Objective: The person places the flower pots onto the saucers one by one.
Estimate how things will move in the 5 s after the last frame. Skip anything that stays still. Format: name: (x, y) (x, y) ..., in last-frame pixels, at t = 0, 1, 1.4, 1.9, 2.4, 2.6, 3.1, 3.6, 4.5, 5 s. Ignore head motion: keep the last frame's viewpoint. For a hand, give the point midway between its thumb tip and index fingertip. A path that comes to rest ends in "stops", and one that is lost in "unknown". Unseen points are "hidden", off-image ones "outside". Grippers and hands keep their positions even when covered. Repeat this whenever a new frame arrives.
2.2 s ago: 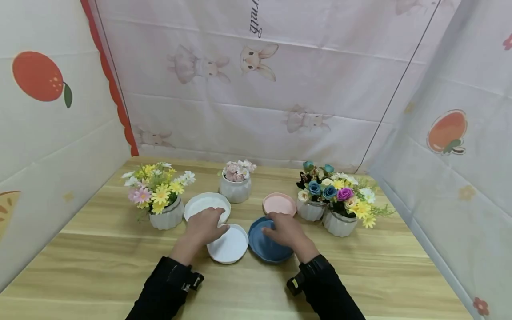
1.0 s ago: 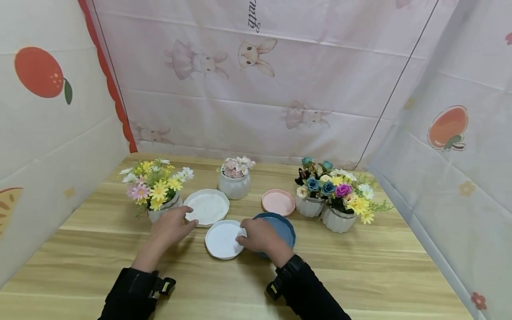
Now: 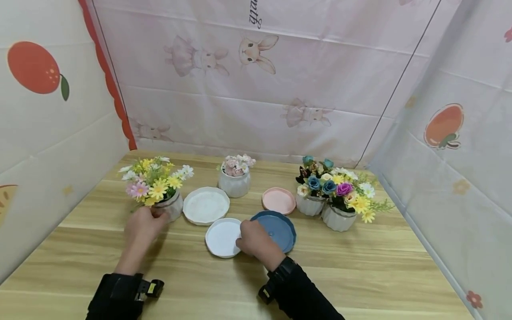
smaller white saucer: (226, 237) (227, 237) (227, 237) (227, 236) (223, 235) (216, 235) (188, 243) (173, 244) (168, 244) (167, 245)
left hand: (162, 217) (157, 195) stops
right hand: (238, 243) (243, 239) (243, 238) (244, 237) (243, 234) (234, 236) (209, 239) (194, 241) (189, 241) (187, 241)

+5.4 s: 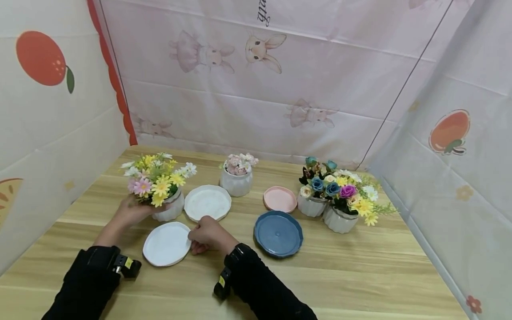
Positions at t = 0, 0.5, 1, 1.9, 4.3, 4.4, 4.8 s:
white pot with yellow and pink daisies: (162, 189) (162, 189) (158, 187) (159, 193) hidden (161, 222) (161, 221)

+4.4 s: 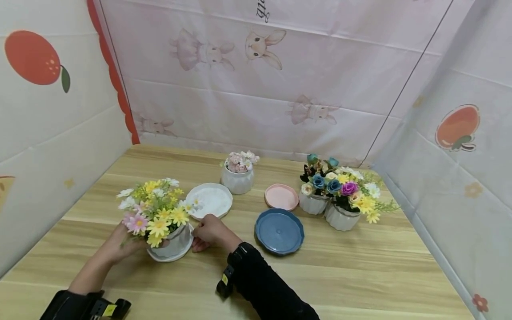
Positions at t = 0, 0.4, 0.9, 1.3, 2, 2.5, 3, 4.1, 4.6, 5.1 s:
white pot with yellow and pink daisies: (162, 220) (163, 220) (161, 218) (157, 213) (151, 204) (150, 198) stops
smaller white saucer: (170, 244) (170, 243) (169, 242) (165, 237) (159, 227) (158, 221) stops
left hand: (149, 223) (146, 226) (146, 226) (140, 219) (145, 208) (145, 200) (144, 198) (147, 198) (137, 218) (137, 225)
right hand: (191, 237) (191, 238) (189, 237) (184, 233) (177, 228) (176, 226) (173, 229) (172, 226) (180, 234) (184, 235)

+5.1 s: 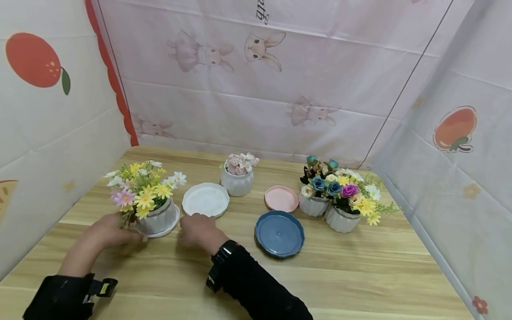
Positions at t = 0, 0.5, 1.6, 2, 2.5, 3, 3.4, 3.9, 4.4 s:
left hand: (136, 228) (149, 239) (187, 227) (189, 218) (186, 210) stops
right hand: (183, 237) (191, 235) (216, 222) (222, 218) (232, 211) (238, 200) (242, 190) (243, 180) (241, 177)

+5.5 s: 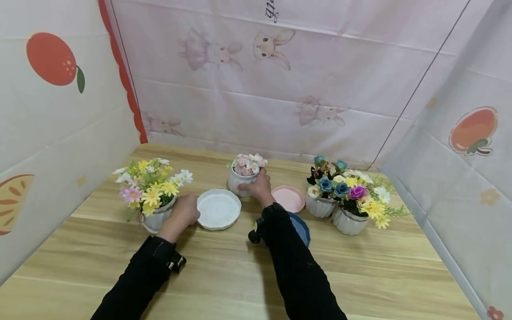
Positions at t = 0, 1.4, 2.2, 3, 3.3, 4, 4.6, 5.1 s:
white pot with pale pink flowers: (246, 176) (248, 171) (246, 176) (230, 183) (223, 192) (218, 197) stops
right hand: (246, 176) (249, 171) (248, 175) (234, 185) (227, 189) (223, 195) (220, 198) (220, 198)

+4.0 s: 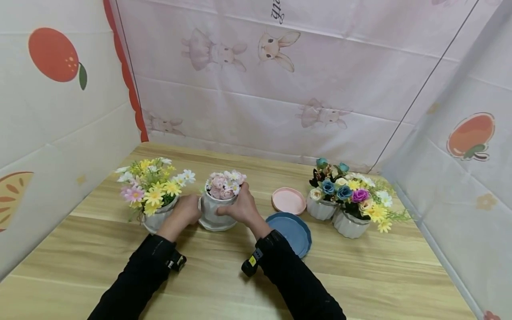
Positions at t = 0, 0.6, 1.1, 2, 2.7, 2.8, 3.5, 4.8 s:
white pot with pale pink flowers: (220, 198) (219, 201) (220, 201) (219, 200) (220, 199) (220, 199) (220, 194) (218, 185)
left hand: (193, 213) (193, 212) (194, 210) (195, 208) (198, 206) (198, 206) (199, 201) unknown
right hand: (224, 195) (222, 199) (222, 199) (222, 200) (222, 199) (222, 198) (223, 195) (222, 184)

